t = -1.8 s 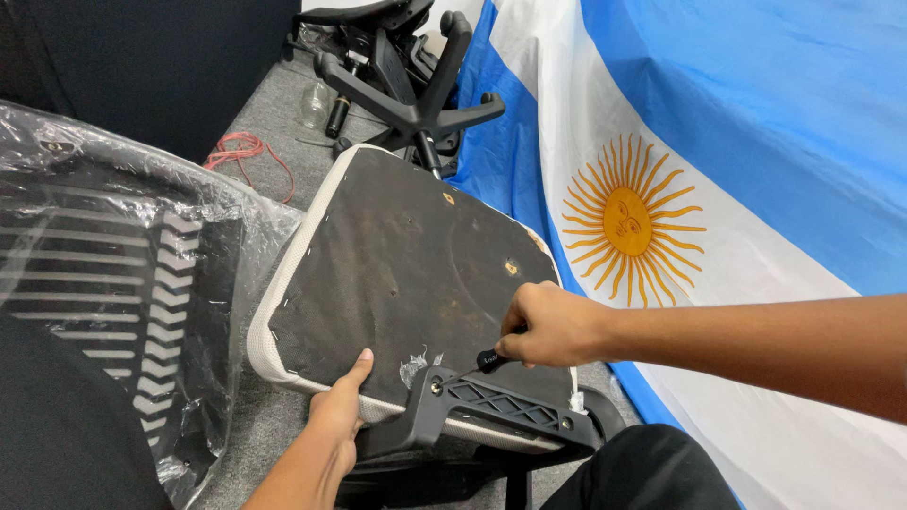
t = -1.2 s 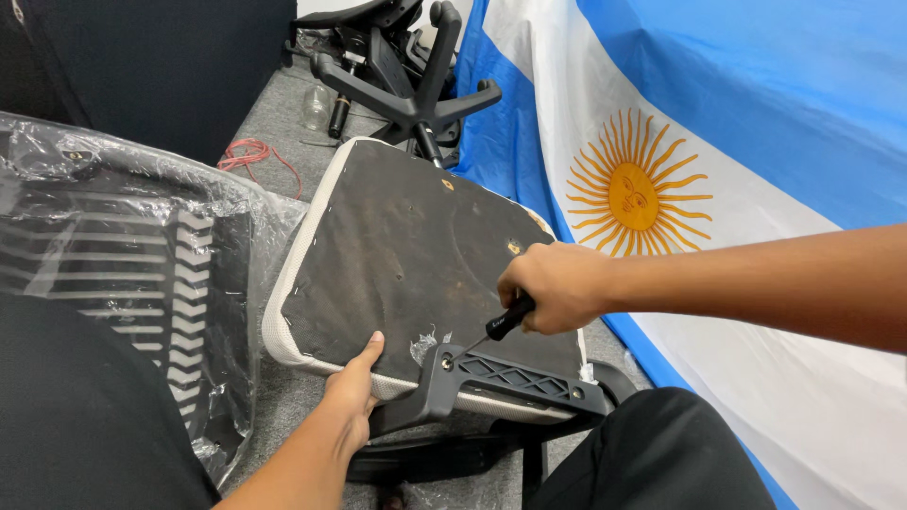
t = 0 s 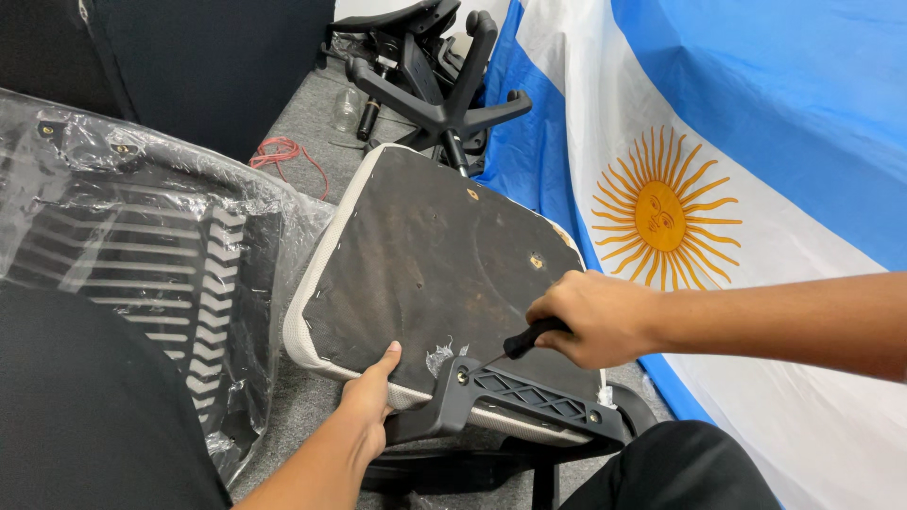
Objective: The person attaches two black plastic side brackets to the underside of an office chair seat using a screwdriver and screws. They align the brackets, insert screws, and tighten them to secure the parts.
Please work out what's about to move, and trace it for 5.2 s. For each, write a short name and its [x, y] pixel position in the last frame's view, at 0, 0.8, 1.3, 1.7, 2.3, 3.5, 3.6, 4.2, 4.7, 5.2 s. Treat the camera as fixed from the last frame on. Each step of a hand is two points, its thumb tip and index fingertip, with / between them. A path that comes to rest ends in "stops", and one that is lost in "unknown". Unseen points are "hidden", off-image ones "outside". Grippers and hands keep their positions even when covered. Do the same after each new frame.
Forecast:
office chair seat with white edge: [442, 280] [439, 277] [440, 277] [438, 278] [436, 276] [476, 284] [478, 291] stops
black-handled screwdriver: [519, 344] [509, 338] [508, 342] [522, 346] [511, 348] [519, 363] [521, 367] [508, 396] [497, 394] [504, 364]
black plastic armrest bracket: [517, 398] [517, 398] [517, 398] [517, 398] [517, 398] [518, 396] [543, 403] stops
left hand: [395, 343]/[399, 369] [393, 337]/[398, 361] [393, 340]/[399, 366] [393, 338]/[399, 362] [394, 344]/[400, 366] [407, 351]/[400, 363] [385, 361]/[375, 367] [380, 379]/[381, 378] [463, 375]/[471, 396] [495, 341]/[503, 369]
right hand: [543, 347]/[537, 334] [544, 340]/[530, 320] [524, 318]/[541, 333] [549, 355]/[550, 332] [528, 336]/[539, 330] [534, 368]/[516, 381] [529, 377]/[509, 385] [488, 397]/[489, 407] [482, 386]/[475, 412] [490, 379]/[476, 374]

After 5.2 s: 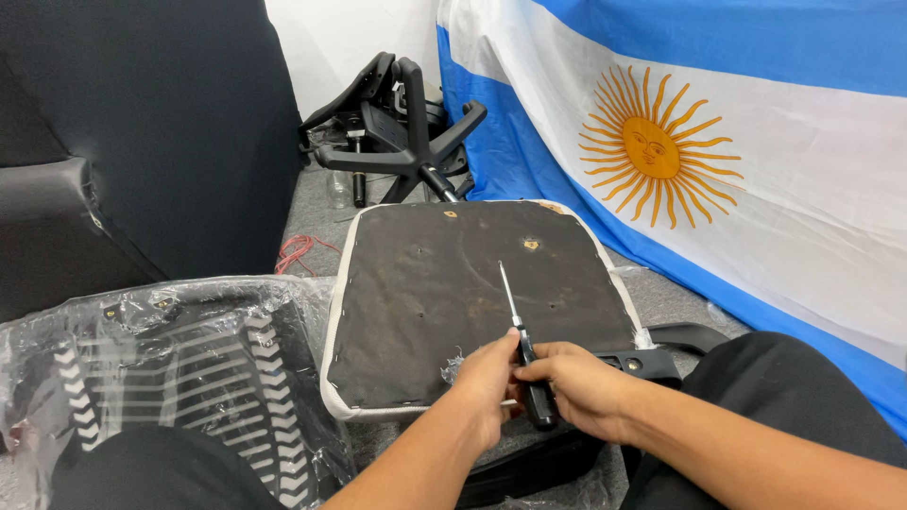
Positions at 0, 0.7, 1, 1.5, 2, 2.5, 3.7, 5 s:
office chair seat with white edge: [476, 303] [470, 296] [491, 297] [494, 295] [503, 293] [493, 278] [466, 299] [447, 304]
black-handled screwdriver: [526, 350] [406, 375] [360, 405] [337, 409] [322, 374] [328, 254] [362, 378] [379, 353]
black plastic armrest bracket: [616, 364] [616, 364] [558, 385] [552, 391] [540, 396] [446, 351] [392, 368] [358, 334]
left hand: [509, 334]/[529, 353] [432, 359]/[429, 385] [394, 392]/[376, 417] [378, 400]/[363, 412] [359, 368]/[345, 370] [356, 256]/[347, 262] [407, 366]/[390, 382] [387, 372]/[368, 356]
right hand: [518, 367]/[506, 369] [585, 315]/[587, 308] [617, 304]/[644, 331] [605, 306]/[607, 335] [619, 317]/[637, 343] [573, 337]/[590, 386] [522, 381]/[514, 413] [483, 422]/[504, 431]

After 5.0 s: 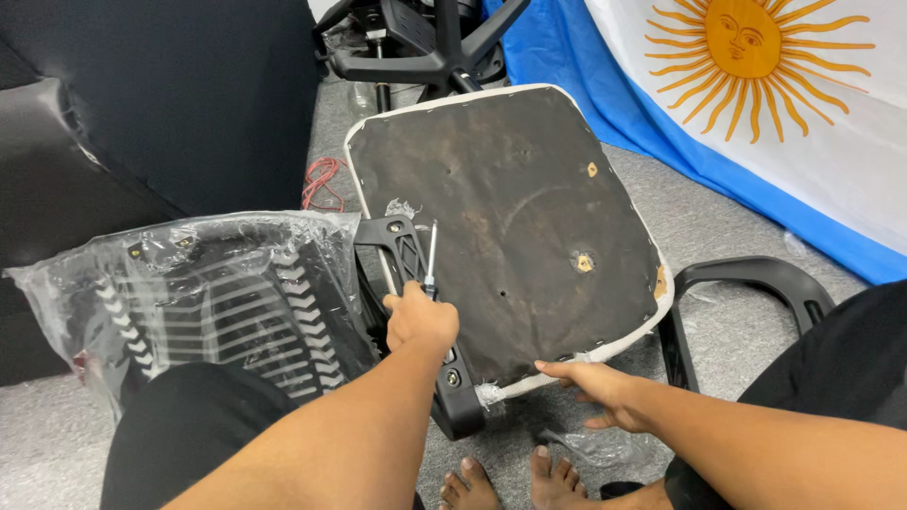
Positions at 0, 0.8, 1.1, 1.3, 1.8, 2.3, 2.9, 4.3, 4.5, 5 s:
office chair seat with white edge: [507, 238] [526, 223] [526, 219] [522, 221] [505, 204] [484, 204] [496, 213] [491, 207] [486, 206] [483, 205]
black-handled screwdriver: [429, 288] [442, 291] [421, 280] [391, 342] [349, 323] [454, 322] [495, 324] [485, 296] stops
black plastic armrest bracket: [412, 272] [403, 266] [396, 254] [387, 272] [367, 237] [355, 236] [357, 237] [357, 229] stops
black plastic armrest bracket: [737, 278] [737, 278] [737, 278] [737, 278] [737, 278] [737, 278] [716, 320] [673, 234] [628, 235] [608, 235]
left hand: [438, 309]/[417, 290] [435, 311]/[400, 254] [422, 301]/[372, 254] [415, 335]/[351, 371] [383, 303]/[356, 331] [473, 301]/[486, 316] [521, 297]/[529, 317] [510, 276]/[516, 296] stops
right hand: [541, 366]/[559, 373] [649, 312]/[655, 328] [651, 273]/[639, 309] [663, 260]/[638, 299] [610, 259]/[580, 294] [577, 270]/[549, 313] [678, 354]/[695, 360] [663, 245]/[654, 280] [626, 231]/[626, 254] [599, 236]/[615, 235]

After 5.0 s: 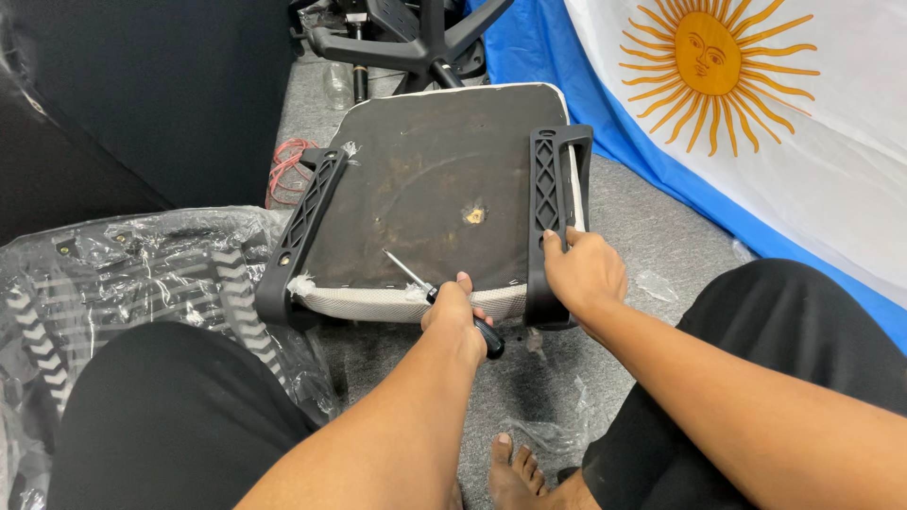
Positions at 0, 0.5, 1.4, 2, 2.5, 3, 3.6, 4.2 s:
black-handled screwdriver: [437, 297] [434, 301] [437, 303] [438, 305] [440, 304] [442, 310] [494, 273] [522, 249]
black plastic armrest bracket: [547, 205] [542, 210] [539, 206] [546, 211] [545, 208] [546, 207] [544, 203] [565, 199]
left hand: [460, 276]/[469, 295] [457, 281]/[465, 298] [462, 284]/[470, 300] [462, 287]/[468, 304] [465, 288]/[471, 303] [471, 299]/[471, 311] [522, 275]/[521, 288] [549, 260]/[524, 274]
right hand: [547, 234]/[563, 236] [552, 258]/[576, 226] [530, 293]/[576, 228] [540, 286]/[574, 227] [536, 286]/[570, 224] [533, 299]/[575, 235] [532, 303]/[574, 244] [528, 306]/[575, 246]

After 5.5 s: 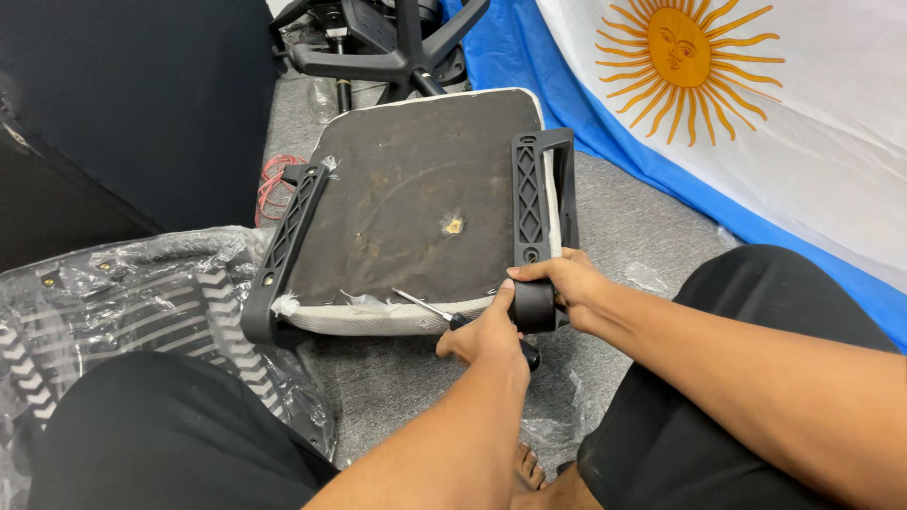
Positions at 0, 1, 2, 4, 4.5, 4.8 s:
office chair seat with white edge: [422, 213] [415, 211] [400, 227] [398, 225] [406, 221] [406, 212]
black-handled screwdriver: [461, 323] [486, 313] [473, 311] [465, 305] [472, 307] [480, 302]
black plastic armrest bracket: [531, 213] [530, 205] [517, 209] [513, 203] [517, 204] [521, 195]
small metal screw: hidden hidden hidden hidden [556, 229] [526, 232]
left hand: [509, 284]/[468, 331] [527, 277]/[519, 296] [507, 269]/[502, 295] [499, 262]/[495, 290] [509, 265]/[504, 291] [514, 259]/[512, 286]
right hand: [514, 273]/[524, 260] [532, 256]/[536, 252] [570, 235]/[584, 220] unknown

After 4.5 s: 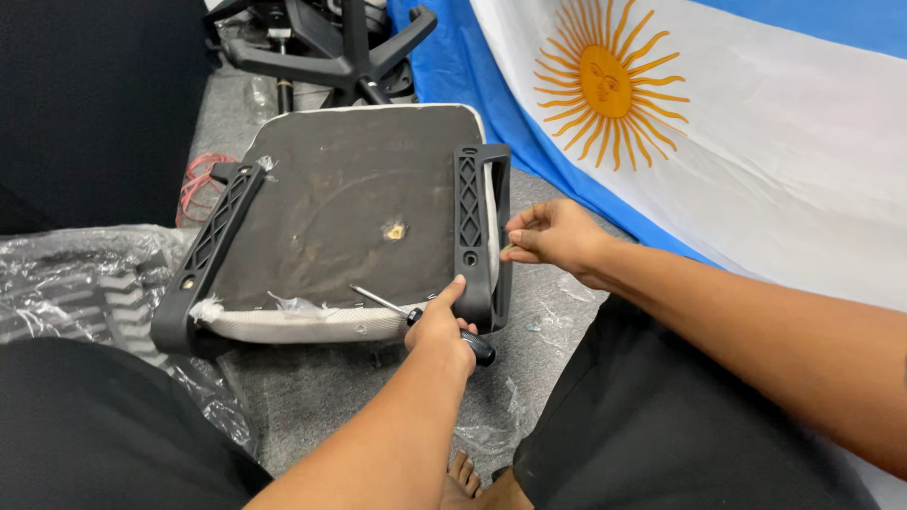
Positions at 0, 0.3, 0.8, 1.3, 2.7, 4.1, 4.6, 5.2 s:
black-handled screwdriver: [418, 319] [427, 314] [430, 310] [431, 310] [433, 310] [458, 319] [468, 235] [522, 166]
black plastic armrest bracket: [472, 220] [477, 211] stops
small metal screw: [507, 248] [478, 248] [483, 248] hidden hidden [481, 244] stops
left hand: [459, 279]/[451, 305] [464, 274]/[460, 300] [470, 273]/[463, 294] [471, 273]/[464, 296] [472, 273]/[465, 295] [420, 261]/[450, 291] [412, 259]/[439, 303] [471, 265]/[463, 292]
right hand: [511, 235]/[508, 232] [486, 241]/[484, 233] [488, 245]/[479, 237] [485, 250]/[489, 242] [479, 251]/[500, 252] [477, 326]/[492, 317] [510, 205]/[507, 205] [540, 120]/[545, 115]

